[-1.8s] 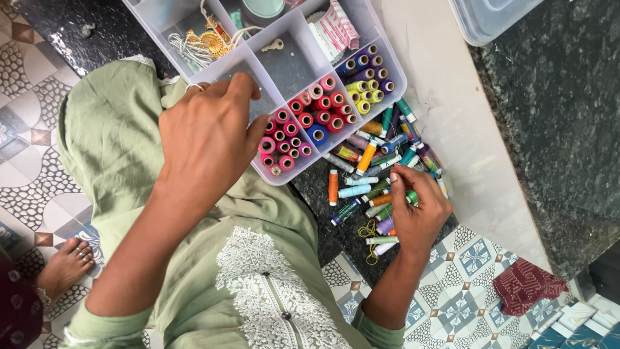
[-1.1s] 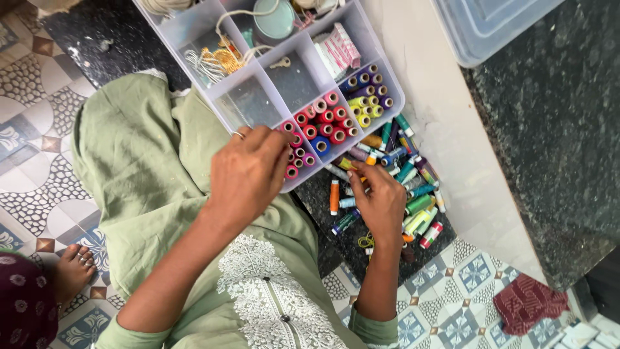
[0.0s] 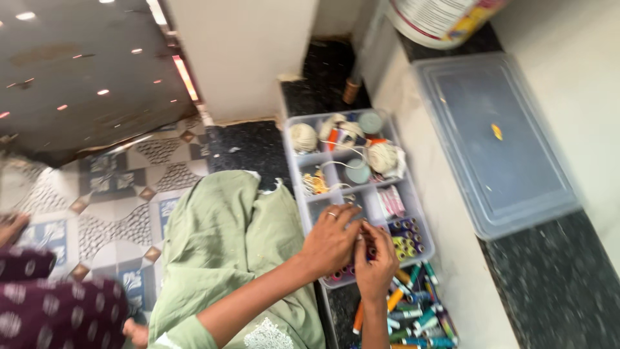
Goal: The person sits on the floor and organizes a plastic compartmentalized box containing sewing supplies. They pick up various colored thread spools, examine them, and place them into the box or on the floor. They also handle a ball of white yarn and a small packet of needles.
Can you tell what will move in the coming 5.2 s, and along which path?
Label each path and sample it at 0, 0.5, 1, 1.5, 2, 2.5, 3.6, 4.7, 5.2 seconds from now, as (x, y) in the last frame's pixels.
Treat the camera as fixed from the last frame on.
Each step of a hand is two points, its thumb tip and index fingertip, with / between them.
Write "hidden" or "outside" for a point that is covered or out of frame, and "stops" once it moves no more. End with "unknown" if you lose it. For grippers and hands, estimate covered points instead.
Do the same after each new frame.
left hand: (354, 238)/(359, 219) (352, 245)/(354, 223) (350, 250)/(352, 229) (351, 252)/(354, 232) (352, 251)/(353, 232) (349, 247)/(349, 226) (407, 307)/(442, 279) (524, 326)/(570, 286) (365, 170)/(366, 154)

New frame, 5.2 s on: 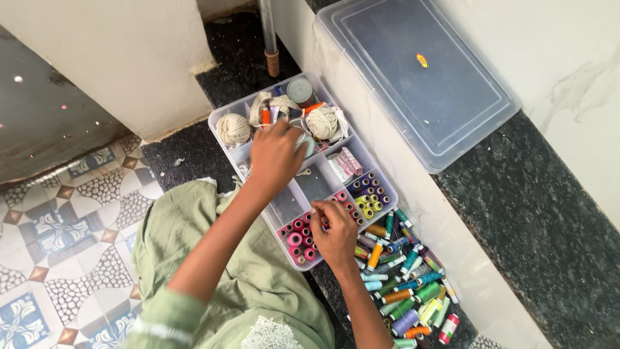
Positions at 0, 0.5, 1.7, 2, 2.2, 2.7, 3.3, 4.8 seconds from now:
white yarn ball: (322, 122) (322, 122) (339, 151) (303, 124) (345, 148) (330, 160) (340, 103) (317, 123)
left hand: (306, 146)/(301, 129) (325, 129)/(315, 102) (321, 168)/(329, 130) (305, 147)/(298, 102) (325, 164)/(338, 118) (314, 184)/(326, 138) (333, 133)/(341, 97) (235, 130)/(220, 110)
right hand: (316, 210)/(314, 204) (315, 211)/(314, 205) (337, 118)/(329, 122) (351, 155)/(344, 157) (341, 133)/(343, 125) (346, 121)/(342, 134) (358, 121)/(345, 121) (318, 130)/(329, 114)

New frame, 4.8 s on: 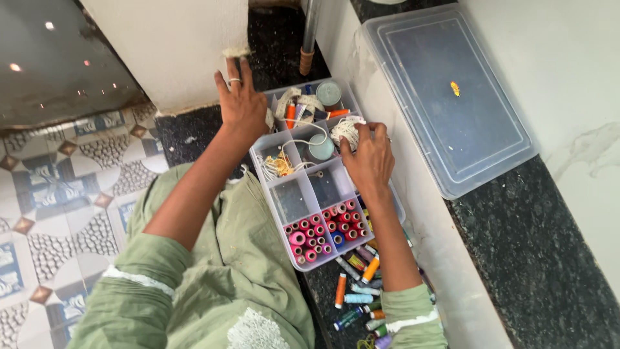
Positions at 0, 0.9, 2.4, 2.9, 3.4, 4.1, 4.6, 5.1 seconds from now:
cream yarn ball: (267, 117) (254, 102) (291, 104) (287, 124) (280, 116) (262, 93) (245, 119) (248, 112)
left hand: (261, 125)/(252, 103) (265, 119)/(242, 90) (291, 125)/(290, 93) (282, 146)/(281, 118) (277, 133)/(277, 111) (273, 87)/(266, 87) (249, 115)/(238, 113) (245, 119)/(241, 120)
right hand: (344, 140)/(357, 127) (314, 139)/(301, 151) (301, 171)/(302, 191) (288, 194)/(290, 202) (288, 179)/(290, 182) (270, 120)/(280, 77) (258, 123)/(260, 118) (313, 100)/(310, 93)

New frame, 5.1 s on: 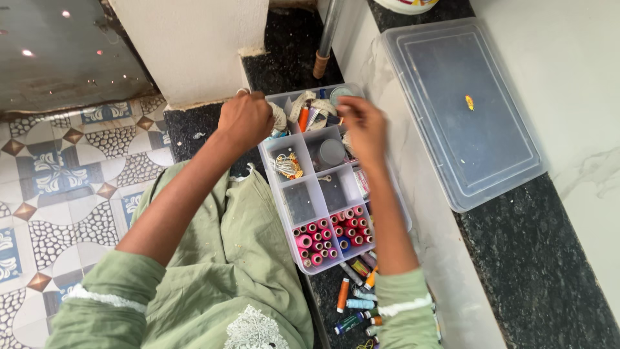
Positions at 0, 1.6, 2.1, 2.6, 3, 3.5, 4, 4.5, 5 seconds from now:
cream yarn ball: (277, 117) (317, 141) stops
orange thread spool: (303, 118) hidden hidden (307, 128) (327, 103) (365, 268) (393, 287) (391, 287) (381, 286)
teal printed needle packet: hidden hidden hidden hidden hidden hidden hidden (348, 115) (375, 168)
left hand: (268, 119)/(263, 119) (309, 115)/(309, 113) unknown
right hand: (341, 106)/(338, 99) (420, 290)/(421, 285) (461, 332)/(462, 323) (392, 313)/(396, 305) (390, 310)/(395, 301) (367, 276)/(376, 257) (396, 293)/(401, 279) (395, 292)/(401, 279) (385, 292)/(390, 275)

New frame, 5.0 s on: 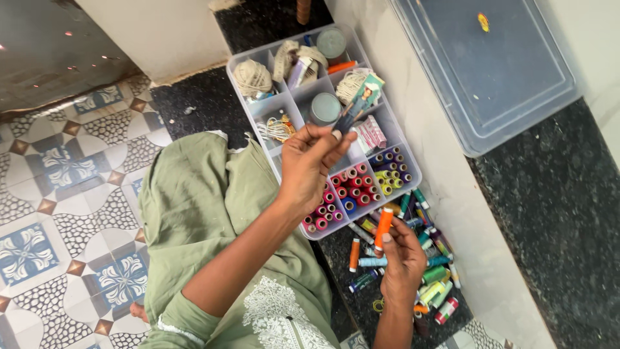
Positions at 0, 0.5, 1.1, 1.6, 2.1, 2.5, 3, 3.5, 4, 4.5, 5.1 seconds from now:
orange thread spool: (384, 229) (378, 231) (371, 231) (369, 230) (370, 230) (383, 228) (391, 227) (396, 228) (402, 228) stops
teal printed needle packet: (358, 103) (386, 139) (391, 145) (387, 146) (391, 150) (389, 141) (351, 73) (316, 63) (308, 62) (300, 62) (301, 58)
left hand: (332, 133)/(328, 132) (358, 170)/(353, 169) (361, 175)/(357, 175) (359, 176)/(354, 175) (360, 178)/(357, 178) (360, 177)/(363, 173) (314, 107)/(318, 100) (288, 61)/(289, 56) (312, 59)/(313, 50) (295, 39)/(292, 31) (294, 37)/(289, 26)
right hand: (385, 234)/(391, 217) (380, 236)/(385, 219) (374, 236)/(378, 219) (372, 236)/(376, 218) (372, 235)/(376, 218) (390, 229)/(390, 210) (400, 232)/(397, 213) (406, 231)/(403, 214) (411, 233)/(407, 215) stops

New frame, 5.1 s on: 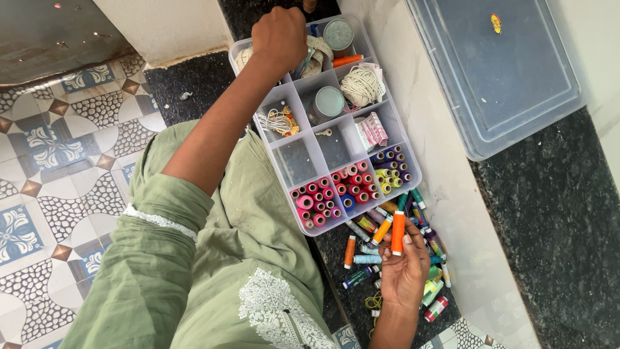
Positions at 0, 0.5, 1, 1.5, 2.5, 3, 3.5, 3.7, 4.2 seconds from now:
orange thread spool: (397, 233) (399, 233) (404, 233) (404, 235) (366, 241) (367, 248) (368, 246) (362, 245) (352, 250)
teal printed needle packet: (304, 62) (304, 62) (304, 61) (303, 63) (292, 75) (292, 75) (292, 75) hidden hidden
left hand: (298, 40)/(294, 30) (296, 43)/(289, 26) (292, 33)/(292, 28) (291, 44)/(297, 44) (362, 243)/(369, 222) (355, 253)/(362, 238) (357, 251)/(367, 238) (355, 249)/(363, 233) (357, 264)/(362, 243)
right hand: (406, 237)/(404, 220) (407, 238)/(405, 221) (413, 237)/(410, 221) (414, 239)/(411, 223) (375, 250)/(377, 237) (383, 255)/(388, 243) (384, 252)/(385, 238) (378, 256)/(381, 242) (367, 264)/(369, 251)

